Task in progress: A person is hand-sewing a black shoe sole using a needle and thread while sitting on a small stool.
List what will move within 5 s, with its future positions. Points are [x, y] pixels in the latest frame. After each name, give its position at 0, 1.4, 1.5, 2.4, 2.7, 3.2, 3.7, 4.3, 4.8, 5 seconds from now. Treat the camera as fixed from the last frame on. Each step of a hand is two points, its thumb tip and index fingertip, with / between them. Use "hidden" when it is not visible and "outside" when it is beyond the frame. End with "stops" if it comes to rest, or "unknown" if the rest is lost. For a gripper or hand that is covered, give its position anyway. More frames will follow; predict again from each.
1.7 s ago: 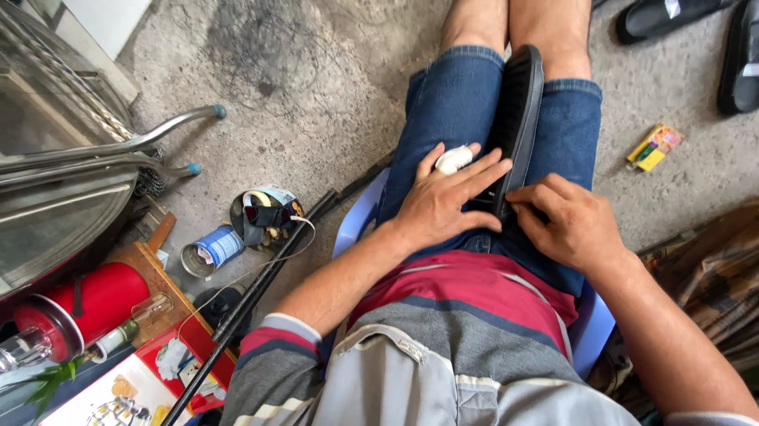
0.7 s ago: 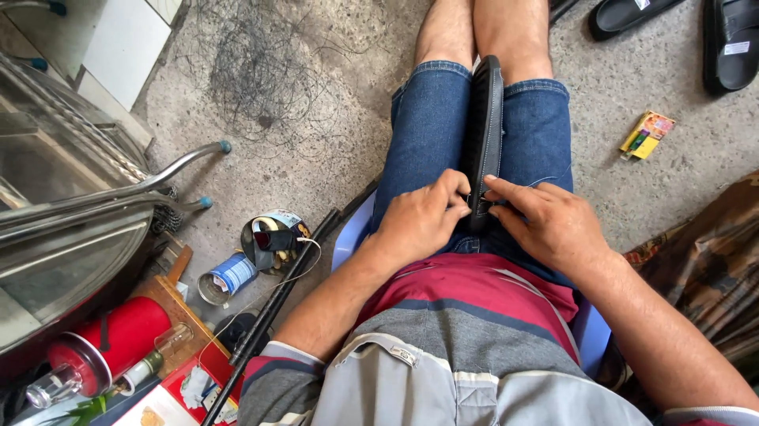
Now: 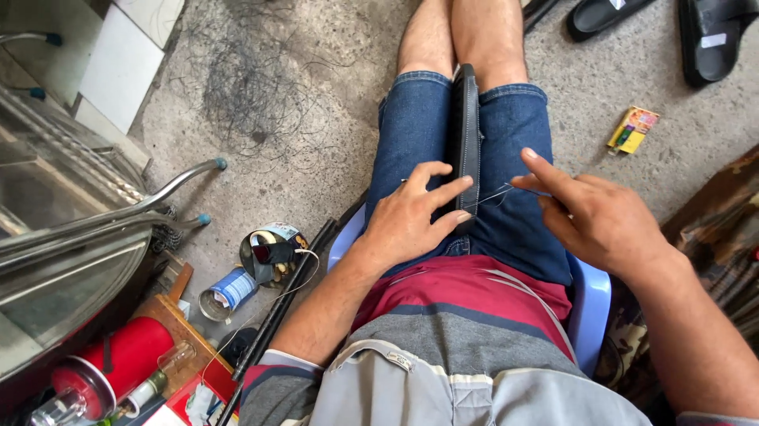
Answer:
sewing awl needle: [531, 191] [480, 199] [479, 203] [482, 216] [502, 203] [510, 195] [487, 190] [490, 194] [494, 210] [489, 207]
thin sewing thread: [486, 199] [385, 208] [386, 209] [471, 229] [478, 230] [485, 219] [466, 216] [444, 212] [411, 214] [408, 213]
left hand: [463, 218]/[471, 182] [463, 225]/[468, 220] [462, 225]/[467, 221] [459, 231]/[464, 228] [457, 229]/[461, 229] [437, 224]/[442, 203] [410, 264]/[425, 273] [436, 221]/[444, 196] [361, 201]/[375, 212] [365, 188]/[362, 176]
right hand: [551, 208]/[530, 154] [492, 203]/[488, 182] [489, 213]/[488, 189] [479, 240]/[485, 220] [489, 215]/[492, 200] [513, 209]/[508, 176] [471, 191]/[473, 184] [471, 192]/[471, 184] [509, 237]/[495, 209] [520, 226]/[493, 205]

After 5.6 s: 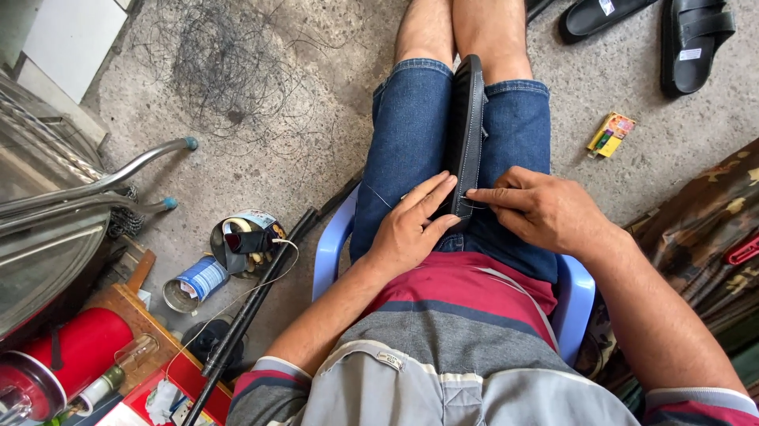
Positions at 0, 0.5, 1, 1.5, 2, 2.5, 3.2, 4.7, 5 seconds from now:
sewing awl needle: [474, 201] [471, 201] [468, 200] [464, 200] [463, 197] [460, 192] [465, 197] hidden [479, 193]
thin sewing thread: [377, 195] [377, 195] [377, 195] [377, 195] [377, 195] [440, 208] [453, 202] [480, 202] [385, 201]
left hand: [455, 218]/[454, 177] [454, 217]/[454, 177] [460, 218]/[464, 162] [460, 217]/[461, 163] [459, 217]/[457, 164] [424, 228]/[430, 220] [441, 207]/[461, 173] [468, 212]/[474, 193] [464, 220]/[471, 217]
right hand: [494, 208]/[472, 195] [496, 209]/[472, 196] [499, 217]/[473, 198] [491, 207]/[476, 199] [483, 205]/[475, 199] [486, 202]/[468, 182] [495, 209]/[476, 172] [479, 214]/[470, 176] [491, 205]/[492, 184]

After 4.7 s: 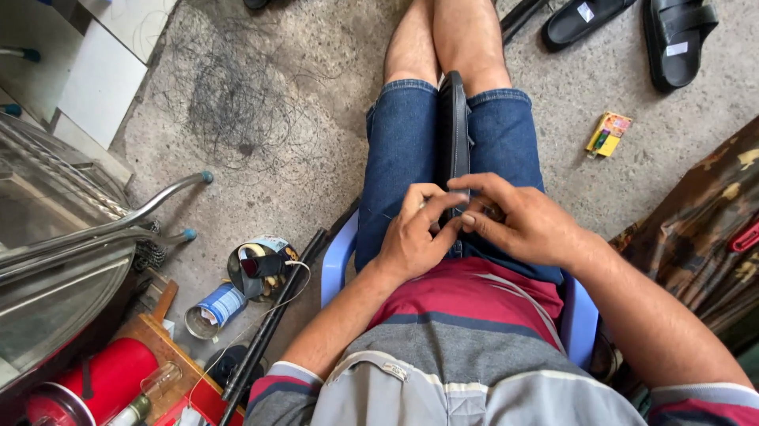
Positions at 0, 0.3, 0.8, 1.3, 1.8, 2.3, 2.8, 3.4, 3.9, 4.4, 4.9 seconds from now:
sewing awl needle: hidden [467, 202] [480, 198] [493, 195] [497, 183] [498, 192] [460, 203] [458, 201] hidden hidden hidden
thin sewing thread: [465, 209] [378, 215] [472, 226] [473, 219] [438, 208] [438, 211] [434, 208] stops
left hand: [457, 220]/[460, 202] [455, 229]/[461, 225] [454, 233]/[458, 229] [422, 224]/[428, 218] [430, 212]/[429, 184] [426, 219]/[439, 197] [417, 207]/[413, 174] [449, 218]/[447, 169] [448, 217]/[446, 170] [453, 220]/[445, 163] [453, 218]/[448, 165]
right hand: [464, 221]/[453, 186] [479, 213]/[478, 192] [548, 171]/[554, 162] [484, 207]/[486, 195] [471, 190]/[471, 181] [474, 195]/[475, 187] [484, 218]/[461, 201] [487, 209]/[463, 198] [490, 211]/[462, 199] [489, 214]/[462, 204] [479, 210]/[463, 203]

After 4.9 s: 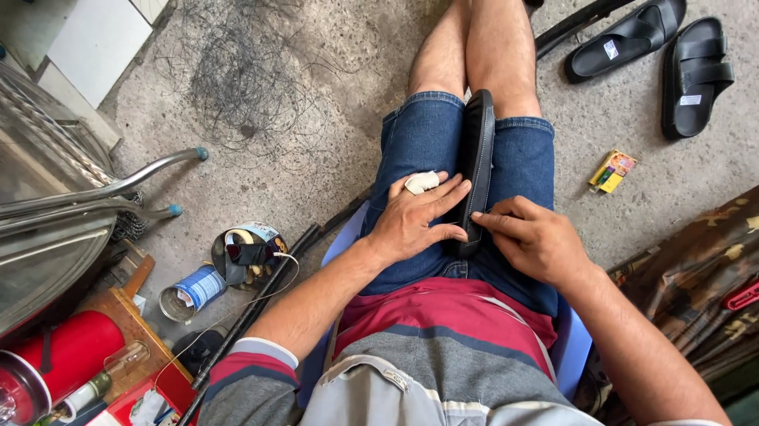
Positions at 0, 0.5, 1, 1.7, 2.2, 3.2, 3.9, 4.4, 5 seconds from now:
sewing awl needle: hidden [470, 211] [470, 213] [469, 215] [535, 214] [519, 197] [518, 224] [522, 223] [516, 216]
thin sewing thread: [450, 224] [450, 224] [455, 221] [462, 217] [505, 213] [483, 220] [491, 237] [487, 240] [490, 222]
left hand: [465, 236]/[469, 183] [463, 237]/[460, 185] [456, 244]/[460, 235] [452, 231]/[466, 202] [450, 223]/[472, 190] [468, 219]/[470, 209] [484, 243]/[490, 236] [486, 243]/[490, 240] [449, 228]/[461, 207]
right hand: [493, 232]/[478, 224] [488, 225]/[482, 219] [488, 226]/[476, 207] [492, 230]/[479, 197] [558, 238]/[544, 181] [495, 219]/[498, 175] [497, 243]/[498, 207] [498, 237]/[502, 201] [655, 193]/[682, 171]

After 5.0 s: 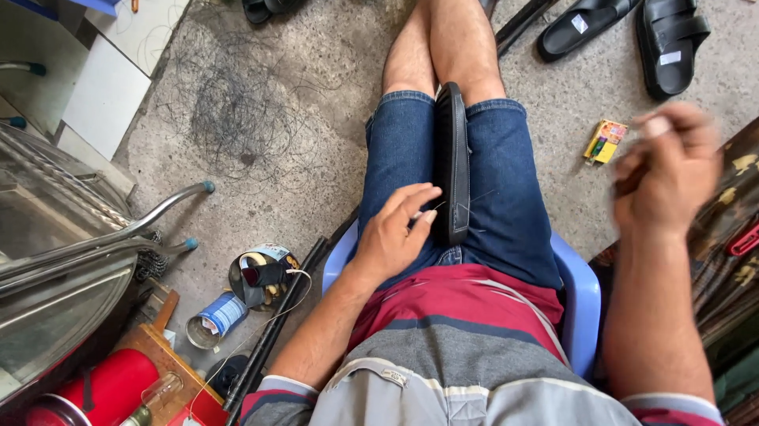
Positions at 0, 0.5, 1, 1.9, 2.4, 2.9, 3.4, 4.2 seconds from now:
black sandal with stitched sole: [451, 163] [451, 163] [448, 167] [445, 184] [431, 226] [428, 238] [449, 226] [447, 215]
sewing awl needle: [494, 197] [491, 193] [492, 194] [473, 203] [460, 260] [459, 256] [481, 252] [477, 237]
thin sewing thread: [472, 207] [449, 211] [436, 213] [491, 180] [525, 159] stops
left hand: [430, 218]/[438, 196] [422, 235]/[430, 230] [446, 222]/[438, 190] [439, 251]/[429, 199] [421, 292]/[413, 238] [424, 304]/[417, 250] [439, 296]/[431, 237] [440, 288]/[430, 233]
right hand: [621, 154]/[640, 128] [473, 195]/[474, 188] [464, 196]/[464, 184] [462, 226]/[467, 192] [445, 278]/[452, 239] [446, 280]/[449, 238] [462, 262]/[463, 228] [464, 264]/[462, 234]

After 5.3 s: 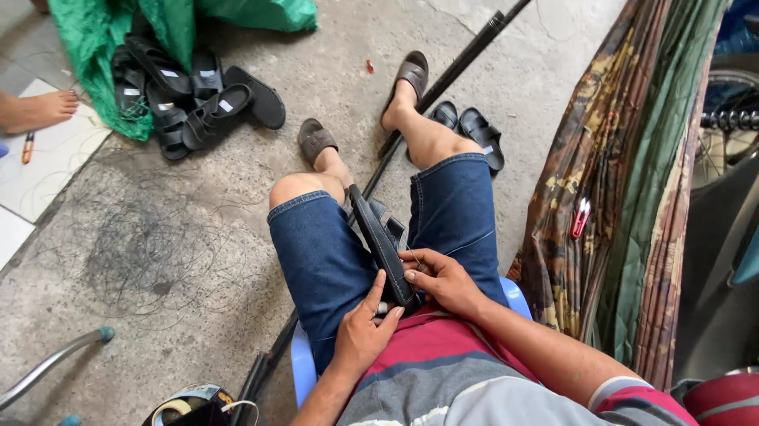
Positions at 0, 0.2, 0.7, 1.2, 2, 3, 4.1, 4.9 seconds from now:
black sandal with stitched sole: [383, 248] [377, 255] [399, 263] [403, 270] [407, 258] [390, 246] [392, 246] [413, 234]
sewing awl needle: [419, 263] [416, 269] [415, 256] [419, 252] [413, 246] [405, 250] hidden hidden
left hand: [400, 312]/[383, 270] [398, 317]/[380, 275] [412, 328]/[411, 304] [397, 323]/[403, 304] outside outside [230, 376]/[228, 367] [282, 324]/[291, 318]
right hand: [408, 273]/[399, 256] [406, 280]/[395, 260] [408, 273]/[405, 244] [409, 266]/[407, 242] [400, 267]/[401, 241] [393, 270]/[396, 243] [390, 272]/[391, 246] [401, 271]/[403, 242]

